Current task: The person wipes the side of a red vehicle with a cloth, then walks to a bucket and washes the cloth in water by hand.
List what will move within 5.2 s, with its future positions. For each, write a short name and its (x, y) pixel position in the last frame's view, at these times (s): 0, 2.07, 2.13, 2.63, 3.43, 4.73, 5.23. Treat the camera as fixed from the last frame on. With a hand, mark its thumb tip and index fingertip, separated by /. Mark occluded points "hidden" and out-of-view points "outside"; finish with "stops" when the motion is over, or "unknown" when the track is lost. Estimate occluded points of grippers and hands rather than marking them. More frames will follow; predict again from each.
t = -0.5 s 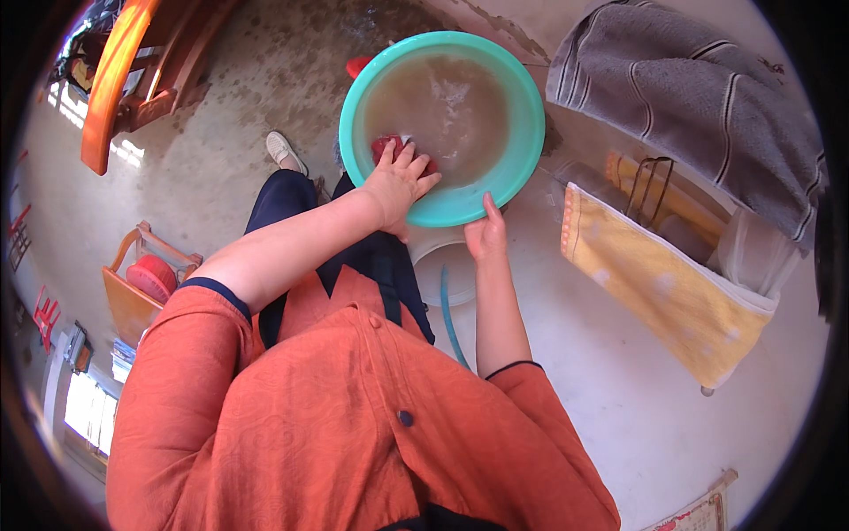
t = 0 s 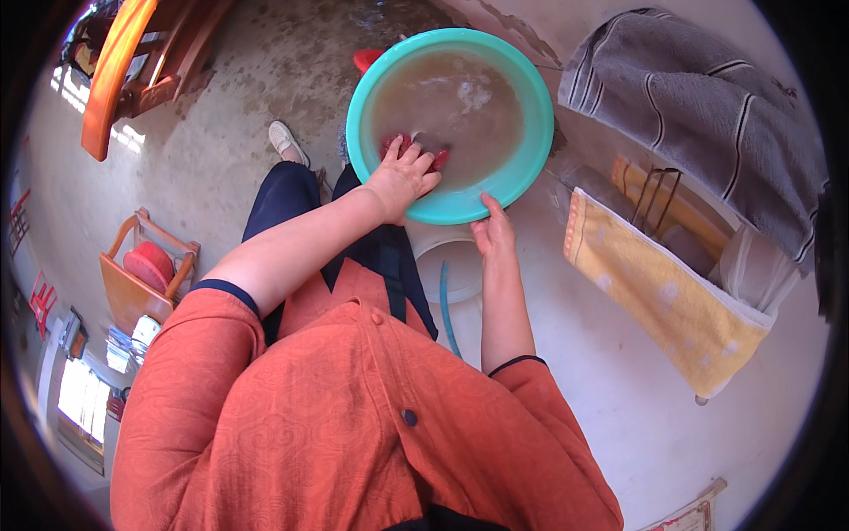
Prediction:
dark red cloth: (409, 150) (416, 150) (417, 150) (409, 158) (454, 133) (520, 181) (541, 249)
left hand: (401, 214)/(434, 174) (405, 213)/(436, 176) (407, 213)/(437, 175) (367, 125)/(362, 94) (385, 139)/(386, 93) (503, 229)/(498, 173) (557, 275)/(534, 269)
right hand: (483, 194)/(485, 188) (510, 205)/(490, 187) (507, 201)/(489, 182) (400, 165)/(412, 141) (464, 123)/(462, 113) (529, 146)/(535, 143) (629, 248)/(601, 191)

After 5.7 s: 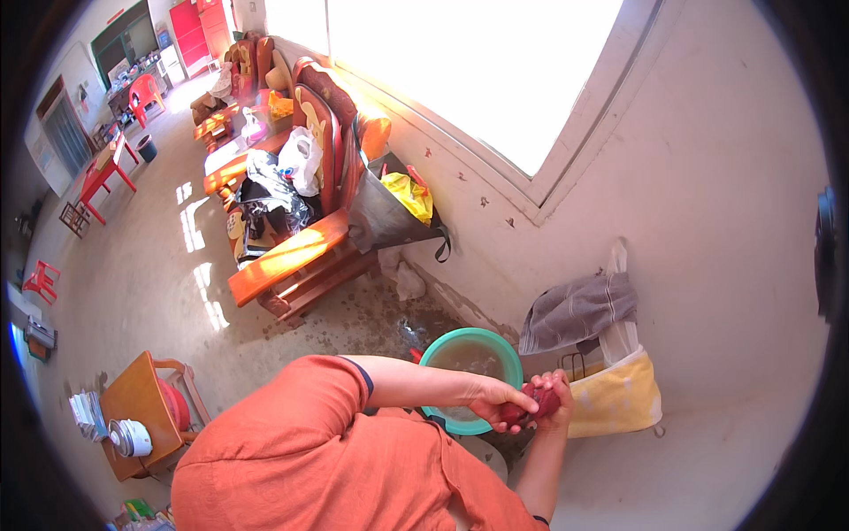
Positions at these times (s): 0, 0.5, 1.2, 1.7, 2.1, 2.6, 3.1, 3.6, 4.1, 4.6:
dark red cloth: (531, 404) (513, 406) (496, 415) (488, 409) (483, 396) (496, 386) (492, 377) (493, 390) (492, 390) (475, 436)
left hand: (536, 406)/(534, 419) (512, 425)/(504, 416) (488, 351)/(475, 339) (430, 192)/(399, 173) (420, 200)/(408, 194) (477, 284)/(478, 293) (399, 190)/(405, 196) (448, 159)/(435, 170) (453, 236)/(458, 244) (501, 279)/(528, 285)
right hand: (556, 382)/(558, 380) (525, 383)/(527, 373) (521, 399)/(519, 399) (514, 397)/(511, 402) (511, 389)/(507, 392) (520, 378)/(516, 382) (518, 369)/(515, 371) (516, 381)/(511, 384) (509, 376)/(501, 372) (501, 439)/(499, 440)

